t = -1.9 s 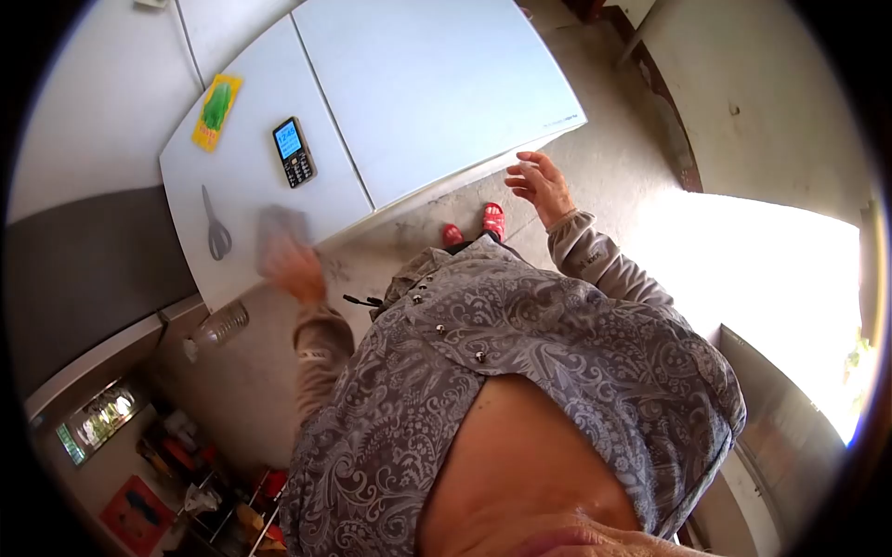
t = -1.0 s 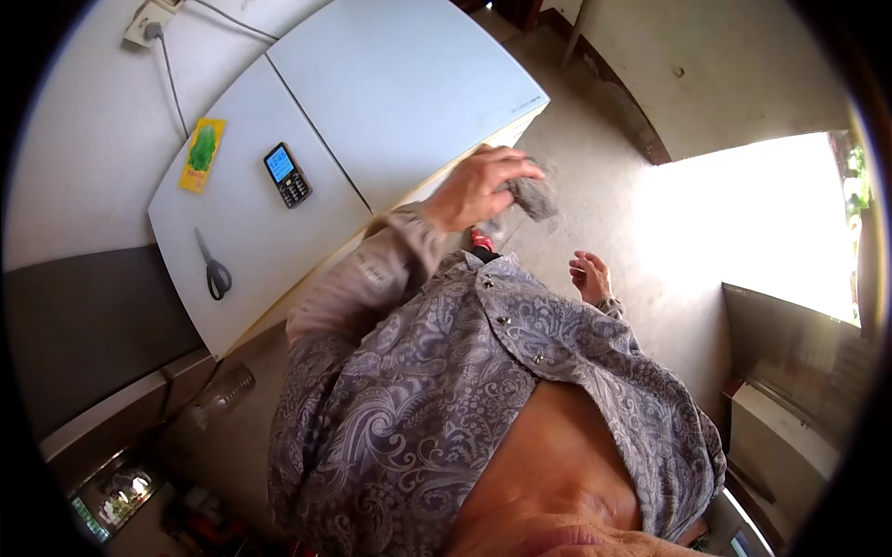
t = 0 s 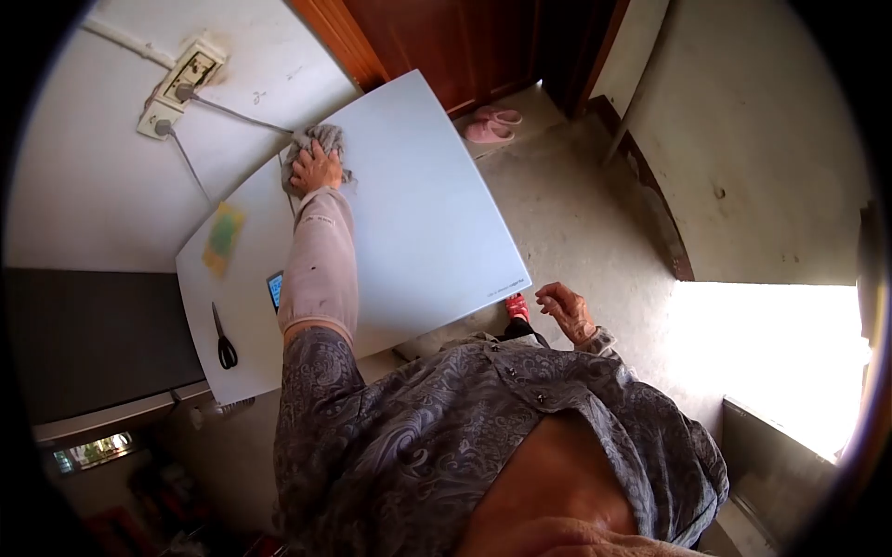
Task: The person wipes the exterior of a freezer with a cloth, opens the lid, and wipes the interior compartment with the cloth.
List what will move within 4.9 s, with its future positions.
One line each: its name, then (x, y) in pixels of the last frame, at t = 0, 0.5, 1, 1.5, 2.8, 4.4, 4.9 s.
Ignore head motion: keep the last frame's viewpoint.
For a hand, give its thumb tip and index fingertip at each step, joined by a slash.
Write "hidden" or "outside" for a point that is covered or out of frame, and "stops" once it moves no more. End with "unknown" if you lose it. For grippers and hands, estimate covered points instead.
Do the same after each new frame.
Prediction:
grey cleaning cloth: (315, 155) (441, 125) (504, 284) (379, 363) (367, 389) hidden hidden
left hand: (336, 151)/(316, 140) (447, 132)/(453, 112) (505, 319)/(525, 309) (383, 379)/(387, 375) (343, 388)/(341, 356) unknown
right hand: (544, 298)/(541, 293) (589, 283)/(583, 281) (568, 301)/(562, 300) (518, 324)/(513, 310) (485, 296)/(471, 292) unknown

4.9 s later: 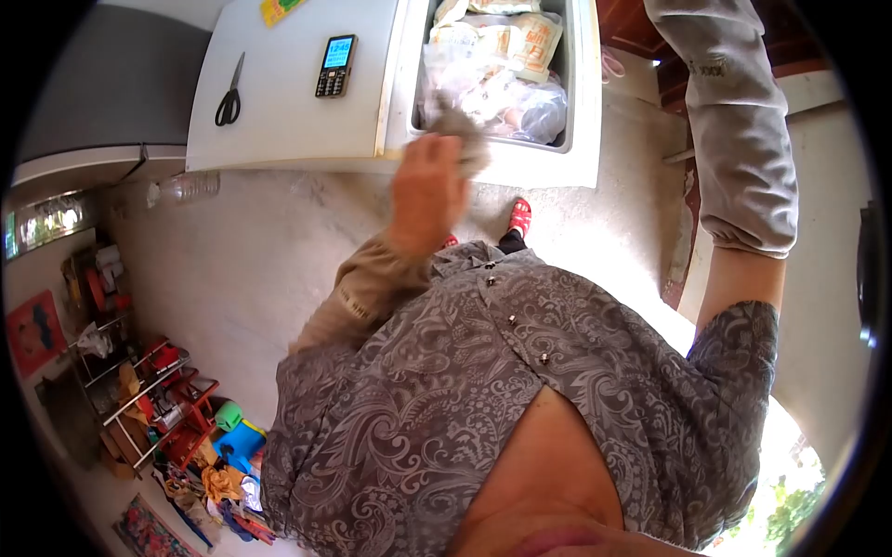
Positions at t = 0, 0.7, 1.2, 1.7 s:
grey cleaning cloth: hidden (406, 43) outside outside

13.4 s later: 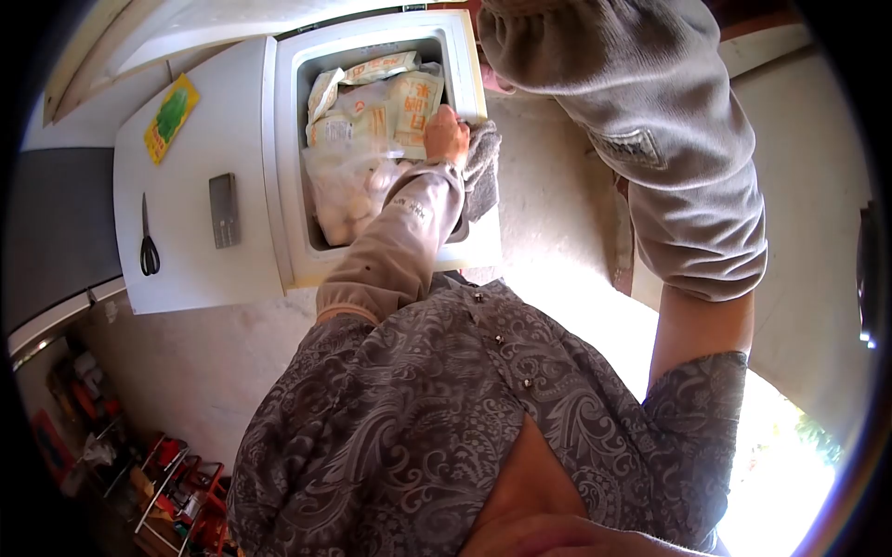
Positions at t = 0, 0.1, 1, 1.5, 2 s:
grey cleaning cloth: hidden (478, 144) (475, 91) (473, 65) (473, 46)
white freezer lid: hidden (203, 12) outside outside outside

